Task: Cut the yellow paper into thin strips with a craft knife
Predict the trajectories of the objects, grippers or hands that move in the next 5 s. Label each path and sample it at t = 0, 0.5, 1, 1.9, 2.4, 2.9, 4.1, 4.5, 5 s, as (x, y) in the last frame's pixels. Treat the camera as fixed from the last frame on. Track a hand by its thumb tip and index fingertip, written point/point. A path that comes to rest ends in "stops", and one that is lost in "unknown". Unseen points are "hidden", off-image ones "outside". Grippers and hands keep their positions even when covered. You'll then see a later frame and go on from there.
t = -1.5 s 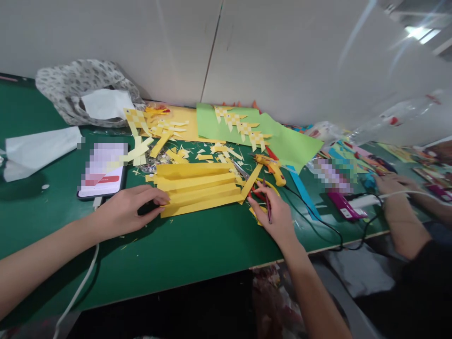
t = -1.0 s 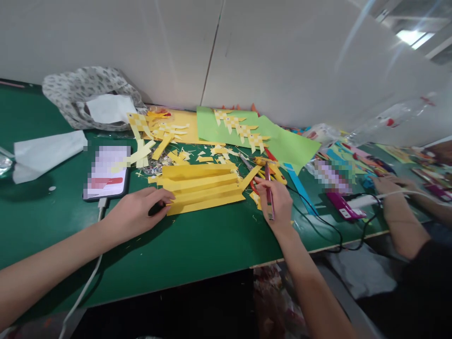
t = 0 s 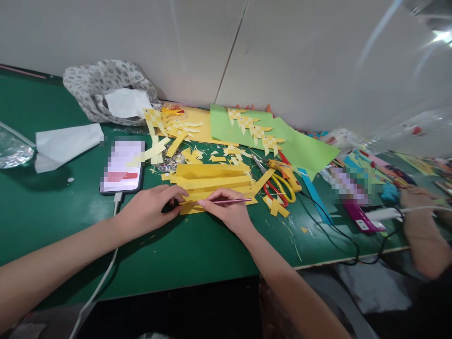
pink craft knife: (223, 202) (227, 200) (249, 198) (266, 194) (227, 201) (222, 201) (268, 195) (271, 197) (232, 205)
right hand: (199, 201)/(206, 205) (202, 201)/(209, 204) (226, 197)/(231, 200) (240, 194)/(246, 196) (204, 200)/(208, 203) (199, 202)/(203, 204) (251, 195)/(252, 196) (254, 195)/(255, 197) (211, 204)/(213, 206)

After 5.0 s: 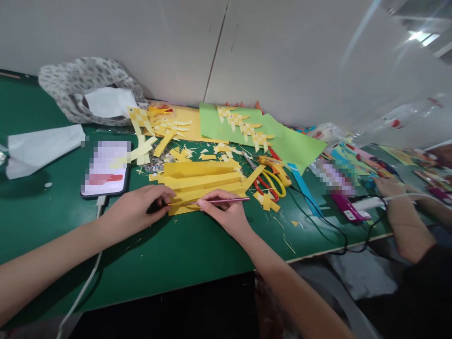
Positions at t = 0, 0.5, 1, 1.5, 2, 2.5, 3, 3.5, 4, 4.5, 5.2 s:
pink craft knife: (220, 202) (207, 200) (206, 200) (206, 200) (209, 198) (228, 196) (248, 193) (265, 192) (262, 196) stops
left hand: (169, 207)/(171, 199) (166, 205)/(171, 195) (165, 205)/(170, 196) (165, 204)/(170, 195) (164, 206)/(166, 200) (164, 207)/(164, 202) (165, 206)/(164, 202) (167, 208)/(164, 203) (160, 200)/(161, 196) (201, 200)/(199, 196) (202, 200)/(201, 197)
right hand: (198, 202)/(201, 204) (184, 204)/(186, 205) (183, 203)/(186, 203) (183, 204)/(185, 204) (189, 202)/(191, 204) (208, 198)/(212, 199) (232, 194)/(233, 196) (248, 191)/(249, 194) (243, 194)/(244, 196) (245, 193)/(245, 197) (247, 194)/(247, 197)

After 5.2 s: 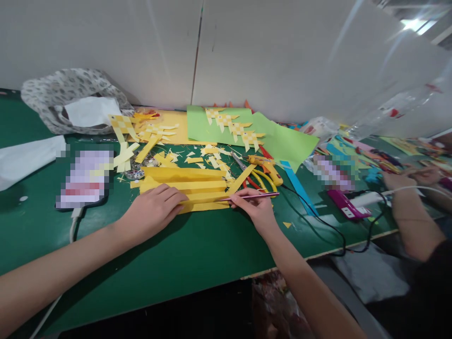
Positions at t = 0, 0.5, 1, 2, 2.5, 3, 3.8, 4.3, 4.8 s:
pink craft knife: (249, 197) (273, 198) (256, 196) (234, 173) (221, 199) (222, 197) (245, 189) (252, 189) (252, 189)
pleated yellow paper sheet: (186, 189) (187, 189) (182, 191) (177, 189) stops
long yellow paper strip: (241, 179) (241, 179) (238, 185) (167, 160) stops
right hand: (230, 196)/(232, 199) (251, 196)/(252, 198) (243, 188)/(237, 184) (230, 161)/(214, 159) (205, 201)/(209, 200) (198, 196)/(207, 201) (226, 185)/(235, 193) (233, 184)/(240, 192) (233, 184)/(241, 193)

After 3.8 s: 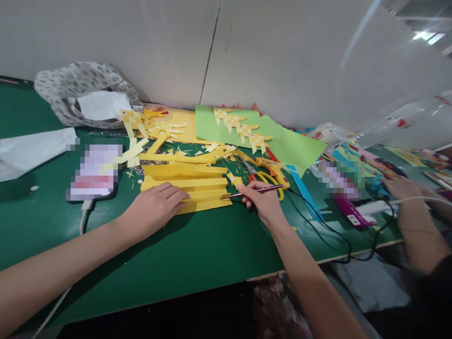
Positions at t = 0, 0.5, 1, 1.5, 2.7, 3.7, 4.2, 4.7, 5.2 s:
pink craft knife: (254, 191) (261, 191) (261, 191) (258, 186) (270, 190) (266, 190) (264, 193) (231, 192) (256, 190)
right hand: (235, 186)/(244, 195) (242, 185)/(249, 194) (242, 185)/(249, 194) (234, 187)/(246, 190) (244, 186)/(255, 193) (240, 188)/(252, 194) (236, 187)/(245, 195) (207, 191)/(218, 197) (233, 188)/(243, 195)

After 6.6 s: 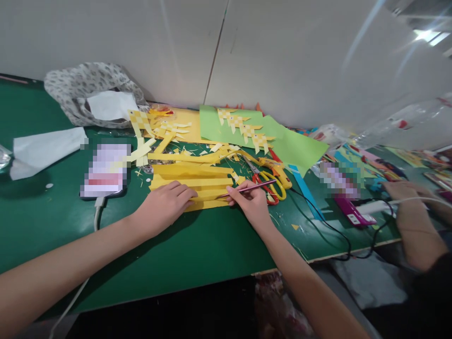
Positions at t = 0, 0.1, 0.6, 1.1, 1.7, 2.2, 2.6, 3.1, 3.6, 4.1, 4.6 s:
pink craft knife: (249, 188) (253, 187) (281, 193) (238, 224) (242, 226) (243, 230) (241, 225) (243, 227) (233, 231) (236, 235) (231, 236)
left hand: (191, 200)/(192, 198) (192, 200)/(192, 198) (194, 199)/(193, 198) (192, 200)/(191, 200) (215, 194)/(209, 196) (215, 194)/(209, 196) (222, 197)/(211, 196) (212, 196)/(204, 194) (210, 197)/(201, 198) (206, 199)/(197, 198) (202, 198)/(194, 197)
right hand: (226, 188)/(235, 194) (232, 187)/(240, 193) (254, 186)/(259, 194) (226, 206)/(218, 207) (229, 205)/(224, 210) (231, 208)/(226, 213) (233, 206)/(229, 214) (236, 207)/(230, 212) (222, 217)/(215, 217) (225, 219)/(217, 217) (218, 224)/(210, 218)

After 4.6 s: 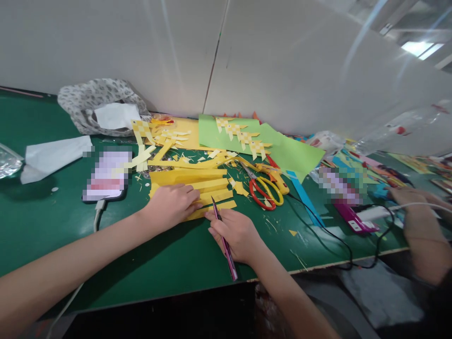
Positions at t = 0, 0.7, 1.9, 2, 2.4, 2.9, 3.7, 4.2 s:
pink craft knife: (225, 240) (206, 242) (207, 193) (199, 196) (198, 195) (207, 194) (222, 191) (234, 190)
pleated yellow paper sheet: (191, 191) (199, 187) (194, 188) stops
left hand: (198, 202)/(190, 201) (169, 202)/(167, 203) (156, 221)/(162, 218) stops
right hand: (212, 227)/(205, 221) (193, 237)/(193, 235) (174, 200)/(185, 202) (167, 202)/(178, 205) (167, 203)/(179, 205) (179, 200)/(189, 202) (196, 196)/(205, 200) (206, 193)/(214, 198)

